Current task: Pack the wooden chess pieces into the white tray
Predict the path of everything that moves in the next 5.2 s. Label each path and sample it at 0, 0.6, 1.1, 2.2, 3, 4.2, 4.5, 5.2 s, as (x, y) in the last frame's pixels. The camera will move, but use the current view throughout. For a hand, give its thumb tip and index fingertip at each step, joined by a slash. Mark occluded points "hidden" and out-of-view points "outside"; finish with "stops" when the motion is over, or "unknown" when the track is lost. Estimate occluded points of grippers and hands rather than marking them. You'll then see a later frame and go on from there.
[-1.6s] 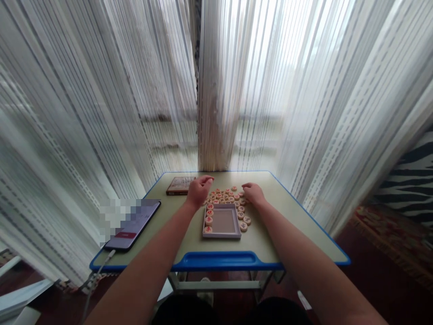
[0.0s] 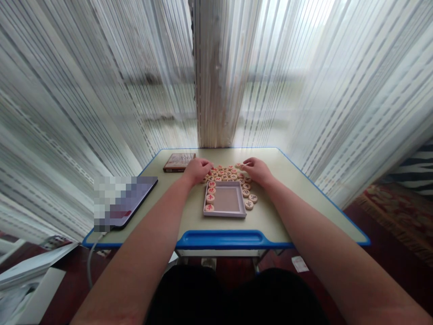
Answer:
round wooden chess piece with red character: (239, 165) (238, 167) (228, 196) (218, 202) (220, 208) (217, 207) (215, 208) (214, 208)
left hand: (213, 164)/(214, 171) (212, 170)/(213, 172) (213, 175)/(215, 178) (212, 176)/(210, 181) stops
right hand: (242, 166)/(243, 165) (237, 168)/(235, 168) (225, 199)/(226, 195) (220, 204)/(214, 203) (222, 208)/(215, 208) (215, 208)/(214, 210) (214, 211)/(211, 212) (212, 210)/(209, 211)

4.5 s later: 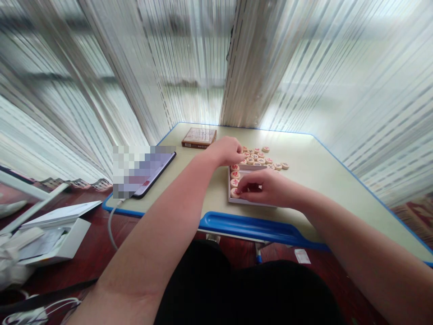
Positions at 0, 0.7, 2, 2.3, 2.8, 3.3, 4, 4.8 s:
round wooden chess piece with red character: hidden hidden hidden hidden hidden hidden (262, 155) (253, 163)
left hand: (239, 157)/(235, 163) (239, 158)/(236, 163) (241, 153)/(248, 152) (249, 150)/(253, 151) (248, 149)/(249, 154) unknown
right hand: (242, 196)/(238, 196) (240, 195)/(235, 195) (263, 154)/(258, 152) (260, 155)/(257, 152) (260, 155)/(255, 153) (260, 155)/(256, 153) (261, 150)/(258, 154) (255, 165)/(248, 163)

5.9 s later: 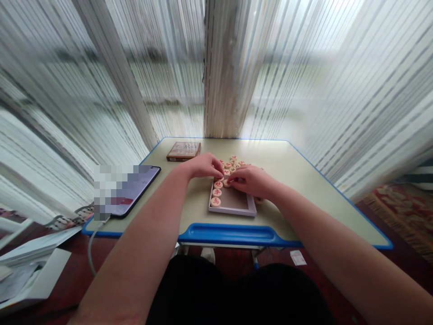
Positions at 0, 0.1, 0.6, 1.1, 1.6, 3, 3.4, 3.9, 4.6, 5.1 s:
left hand: (222, 177)/(223, 177) (221, 177)/(223, 177) (223, 167)/(222, 169) (225, 168)/(220, 173) (225, 166)/(221, 172) (221, 159)/(221, 161) (224, 158)/(225, 163) (225, 158)/(222, 167) (224, 157)/(221, 165) (218, 156)/(218, 161)
right hand: (232, 182)/(227, 183) (231, 184)/(227, 183) (230, 183)/(226, 182) (230, 182)/(227, 182) (241, 164)/(239, 167) (251, 165)/(244, 163) (248, 165)/(240, 165) (238, 171)/(230, 177) (238, 168)/(234, 171) (237, 167)/(236, 167)

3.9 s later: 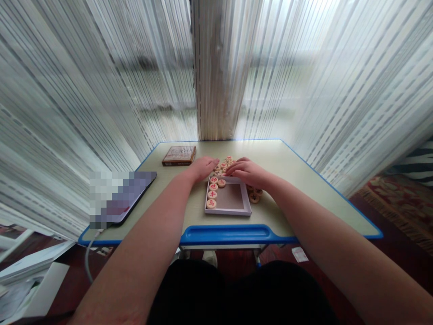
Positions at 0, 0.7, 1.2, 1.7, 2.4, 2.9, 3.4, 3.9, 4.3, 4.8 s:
round wooden chess piece with red character: hidden hidden hidden (214, 165) (227, 163) (228, 162) (228, 161) (223, 181) stops
left hand: (220, 159)/(217, 169) (219, 159)/(217, 167) (213, 158)/(213, 164) (212, 163)/(215, 161) (228, 165)/(227, 163) (229, 166)/(226, 164) (230, 164)/(227, 164) (215, 159)/(213, 164) (217, 161)/(214, 165) (211, 162)/(213, 160)
right hand: (232, 171)/(226, 178) (233, 169)/(229, 172) (232, 168)/(231, 168) (230, 165)/(229, 161) (226, 164)/(228, 160) (228, 164)/(226, 160) (229, 166)/(225, 158) (225, 183)/(223, 177) (221, 183)/(221, 178) (225, 176)/(223, 171)

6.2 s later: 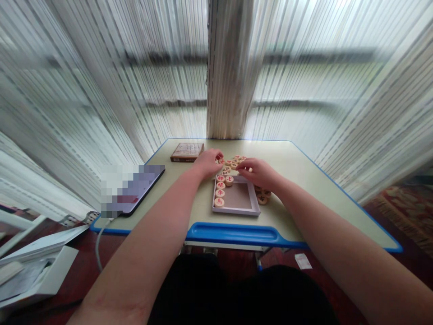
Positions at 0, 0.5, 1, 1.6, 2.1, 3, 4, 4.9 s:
round wooden chess piece with red character: (221, 161) (234, 155) (238, 162) (238, 193) (240, 198) (234, 194) (228, 189) (229, 189)
left hand: (221, 164)/(222, 159) (234, 158)/(233, 153) (238, 162)/(238, 160) (233, 156)/(229, 160) (233, 156)/(227, 161) (230, 150)/(226, 161) (234, 154)/(229, 165) (231, 152)/(231, 157)
right hand: (240, 169)/(234, 170) (239, 163)/(236, 152) (239, 164)/(239, 163) (242, 194)/(239, 193) (247, 196)/(239, 193) (238, 197)/(238, 193) (237, 189)/(236, 186) (250, 164)/(247, 163)

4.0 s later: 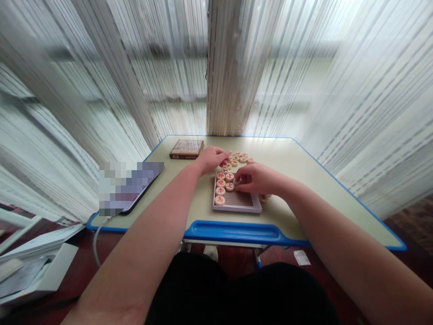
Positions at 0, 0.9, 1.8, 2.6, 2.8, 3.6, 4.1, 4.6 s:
round wooden chess piece with red character: hidden hidden hidden (239, 165) (239, 165) (239, 176) (249, 180) (244, 184)
left hand: (236, 151)/(230, 162) (232, 149)/(232, 155) (239, 157)/(237, 165) (241, 166)/(237, 170) (240, 165)/(237, 170) (240, 161)/(232, 172) (240, 168)/(230, 176) (238, 169)/(229, 177)
right hand: (238, 186)/(237, 183) (251, 161)/(248, 161) (247, 163)/(249, 163) (245, 162)/(242, 157) (241, 167)/(241, 160) (240, 179)/(237, 178) (253, 186)/(240, 183) (245, 189)/(243, 186)

